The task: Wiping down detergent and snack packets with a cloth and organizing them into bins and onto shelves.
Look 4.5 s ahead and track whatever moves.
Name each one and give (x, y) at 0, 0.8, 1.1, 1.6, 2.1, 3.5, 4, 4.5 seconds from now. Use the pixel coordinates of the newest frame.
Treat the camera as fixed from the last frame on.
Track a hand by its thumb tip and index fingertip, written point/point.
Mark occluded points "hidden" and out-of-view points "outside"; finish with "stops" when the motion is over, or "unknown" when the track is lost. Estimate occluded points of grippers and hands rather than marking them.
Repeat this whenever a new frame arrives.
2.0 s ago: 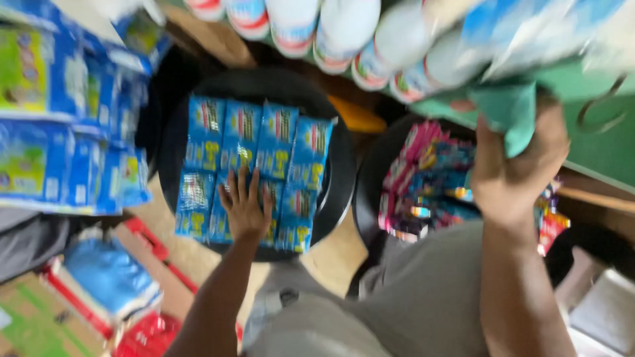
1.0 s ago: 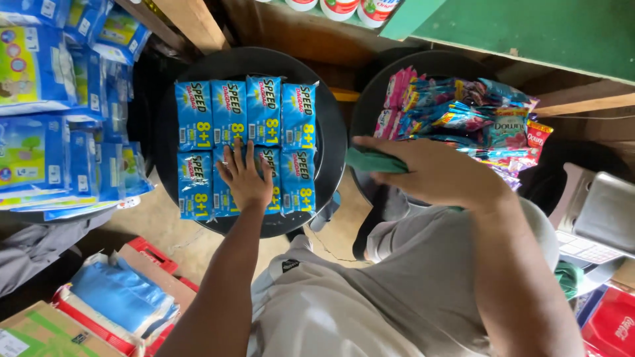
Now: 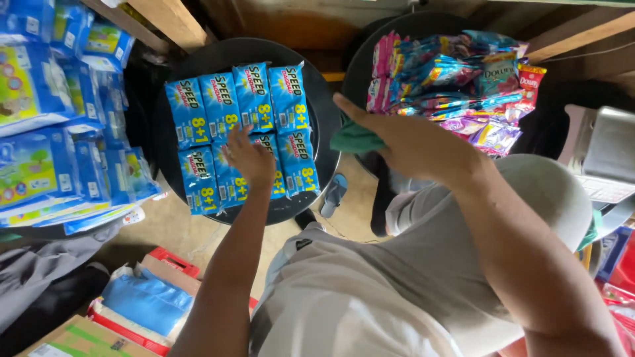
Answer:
green cloth: (355, 139) (496, 110) (541, 95) (541, 38) (503, 40) (527, 11) (536, 0) (432, 125)
blue Speed detergent pack: (289, 98) (294, 94) (300, 88) (308, 80) (310, 87) (435, 87) (453, 94) (440, 67)
left hand: (260, 145)/(255, 128) (312, 127)/(299, 113) (310, 108)/(275, 86) (316, 96)/(268, 83) (313, 108)/(268, 89) (361, 100)/(405, 85) (378, 102)/(415, 87) (375, 103)/(402, 96)
right hand: (386, 151)/(339, 96) (497, 136)/(492, 93) (540, 113)/(536, 80) (543, 64)/(527, 28) (512, 52)/(491, 47) outside outside (417, 147)/(406, 116)

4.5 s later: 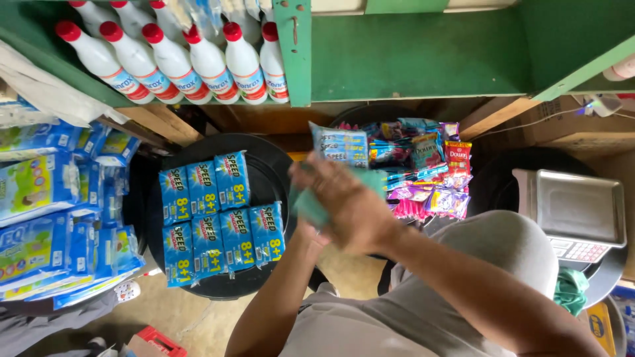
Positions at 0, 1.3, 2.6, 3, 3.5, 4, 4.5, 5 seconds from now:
green cloth: (322, 201) (293, 282) (337, 198) (301, 186) (252, 247) (269, 194) (316, 101) (315, 122)
blue Speed detergent pack: (339, 154) (294, 221) (310, 212) (305, 221) (266, 190) (277, 161) (329, 184) (305, 172)
left hand: (309, 181)/(332, 173) (267, 232)/(305, 224) (296, 199)/(289, 189) (273, 195)/(307, 181) (263, 244)/(240, 232) (246, 197)/(264, 168) (295, 182)/(321, 165) (279, 158)/(289, 148)
right hand: (315, 220)/(297, 196) (305, 297)/(263, 276) (331, 184)/(316, 189) (300, 200)/(301, 157) (263, 273)/(237, 257) (285, 218)/(264, 188) (333, 109)/(309, 91) (330, 127)/(297, 145)

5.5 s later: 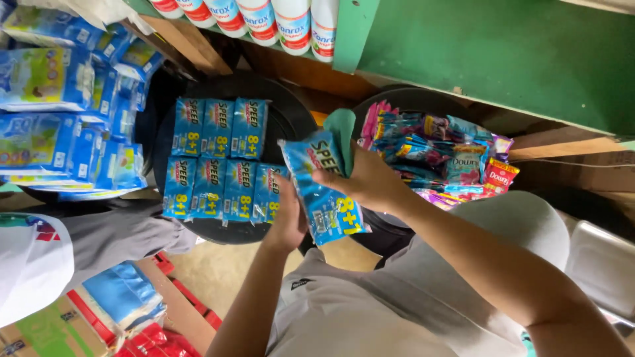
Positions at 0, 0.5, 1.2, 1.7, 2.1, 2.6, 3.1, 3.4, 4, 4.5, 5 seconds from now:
green cloth: (340, 134) (345, 167) (461, 162) (553, 129) (582, 107) (580, 103) (583, 113) outside outside (633, 128) (474, 124)
blue Speed detergent pack: (325, 188) (307, 192) (388, 161) (449, 186) (468, 152) (469, 114) (479, 93) (551, 93) (615, 73) (610, 74) (610, 74)
left hand: (277, 176)/(318, 161) (280, 177)/(315, 172) (369, 157)/(394, 149) (435, 214)/(450, 201) (478, 185)/(471, 152) (492, 144)/(473, 98) (488, 111)/(478, 76) (547, 103)/(545, 55) (601, 64)/(601, 64) (588, 83)/(587, 71) (321, 197)/(325, 192)
right hand: (316, 174)/(325, 151) (327, 211)/(333, 184) (440, 202)/(446, 174) (523, 167)/(542, 134) (564, 131)/(578, 108) (553, 130)/(595, 84) (545, 136)/(599, 96) (598, 139)/outside (626, 156)/outside outside (490, 135)/(456, 102)

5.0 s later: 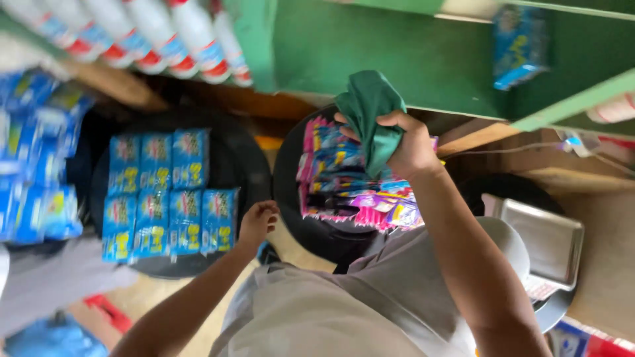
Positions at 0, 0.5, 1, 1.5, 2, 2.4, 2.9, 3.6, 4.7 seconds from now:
green cloth: (373, 114) (300, 155) (260, 178) (272, 177) (256, 164) (241, 144) (212, 161) (204, 164) (273, 192)
blue Speed detergent pack: (219, 220) (173, 235) (182, 225) (189, 231) (183, 244) (146, 238) (160, 238) (161, 206) (164, 182)
left hand: (271, 210)/(275, 205) (232, 245)/(216, 226) (242, 228)/(217, 211) (238, 238)/(220, 210) (227, 236)/(208, 214) (190, 221)/(217, 208) (218, 203)/(235, 189) (210, 186)/(234, 175) (227, 178)/(200, 139)
right hand: (385, 122)/(357, 98) (300, 158)/(286, 132) (263, 185)/(254, 153) (273, 174)/(261, 146) (262, 151)/(241, 136) (239, 160)/(239, 149) (216, 188)/(211, 145) (220, 191)/(211, 152) (269, 166)/(245, 166)

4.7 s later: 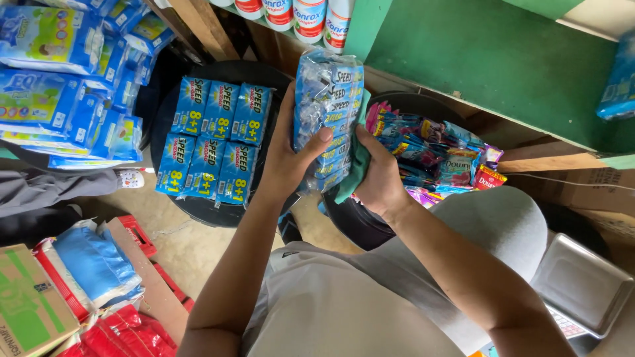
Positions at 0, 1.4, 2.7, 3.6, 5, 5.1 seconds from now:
green cloth: (357, 159) (363, 153) (306, 129) (326, 151) (316, 133) (317, 130)
blue Speed detergent pack: (327, 119) (326, 125) (307, 165) (284, 131) (302, 187) (299, 182)
left hand: (330, 132)/(300, 82) (323, 133)/(299, 92) (288, 136)/(320, 128) (253, 114)/(292, 96) (304, 184)/(322, 150) (292, 179)/(319, 158)
right hand: (361, 129)/(334, 124) (365, 131)/(341, 122) (316, 155)/(321, 112) (324, 171)/(319, 156) (328, 137)/(303, 125) (328, 131)/(301, 126)

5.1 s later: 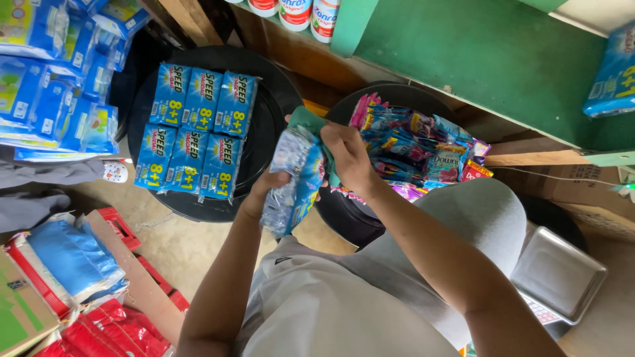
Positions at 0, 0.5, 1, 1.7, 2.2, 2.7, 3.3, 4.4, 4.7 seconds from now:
green cloth: (312, 127) (316, 143) (354, 143) (592, 106) (607, 107) (600, 130) (597, 131) (418, 103) (315, 103)
blue Speed detergent pack: (294, 180) (266, 155) (283, 110) (568, 77) (591, 73) (598, 65) (598, 69) (565, 66) (565, 66)
blue Speed detergent pack: (221, 166) (221, 166) (221, 166) (221, 166) (221, 166) (221, 166) (221, 166) (221, 166) (208, 145)
left hand: (287, 178)/(314, 155) (239, 149)/(275, 128) (258, 128)/(279, 110) (489, 105)/(494, 87) (551, 108)/(584, 52) (597, 93)/(612, 23) (599, 93)/(602, 30) (270, 169)/(271, 146) (227, 170)/(206, 146)
right hand: (324, 128)/(295, 123) (325, 118)/(307, 127) (336, 143)/(327, 123) (553, 96)/(607, 100) (587, 99)/(610, 99) (623, 119)/outside (613, 119)/(621, 119) (445, 60)/(413, 54) (348, 76)/(310, 71)

